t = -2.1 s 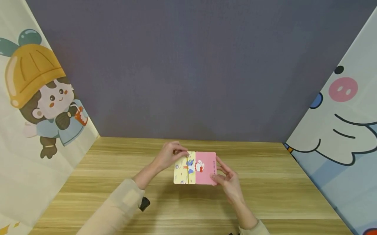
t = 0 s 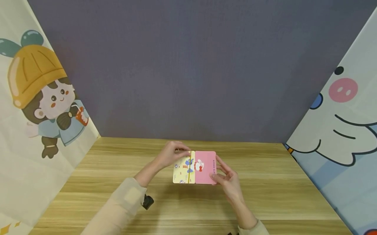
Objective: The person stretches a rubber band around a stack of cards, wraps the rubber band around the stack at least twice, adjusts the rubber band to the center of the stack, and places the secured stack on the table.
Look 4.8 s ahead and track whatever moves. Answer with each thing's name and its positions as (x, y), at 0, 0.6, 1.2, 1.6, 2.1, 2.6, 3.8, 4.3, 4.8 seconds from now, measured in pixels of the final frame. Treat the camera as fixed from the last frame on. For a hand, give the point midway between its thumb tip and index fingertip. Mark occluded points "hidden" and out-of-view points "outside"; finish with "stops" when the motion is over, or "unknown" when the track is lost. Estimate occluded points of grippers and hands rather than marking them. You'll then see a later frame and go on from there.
stack of pink and yellow cartoon cards: (194, 167) (193, 169) (194, 169) (193, 170) (193, 169) (197, 164) (202, 154) stops
yellow rubber band: (190, 168) (189, 170) (191, 169) (190, 171) (191, 169) (194, 164) (198, 154) stops
left hand: (193, 155) (195, 158) (194, 156) (195, 158) (196, 153) (193, 152) (193, 175) (194, 172) (197, 173)
right hand: (215, 167) (213, 168) (215, 168) (214, 170) (214, 168) (218, 164) (223, 156) stops

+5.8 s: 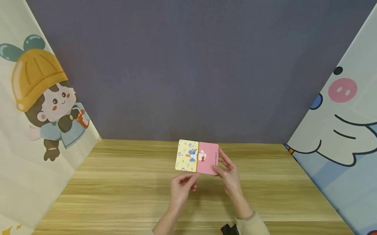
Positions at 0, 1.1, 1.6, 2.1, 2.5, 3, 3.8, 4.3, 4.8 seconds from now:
stack of pink and yellow cartoon cards: (197, 157) (200, 161) (200, 162) (198, 162) (198, 162) (196, 166) (195, 168) stops
yellow rubber band: (198, 157) (200, 161) (200, 162) (198, 162) (198, 162) (196, 166) (195, 168) stops
left hand: (199, 177) (182, 163) (183, 161) (184, 160) (184, 161) (184, 165) (183, 168) (183, 169) (178, 167)
right hand: (218, 159) (221, 162) (221, 163) (217, 162) (215, 163) (212, 166) (209, 168) (210, 171) (214, 167)

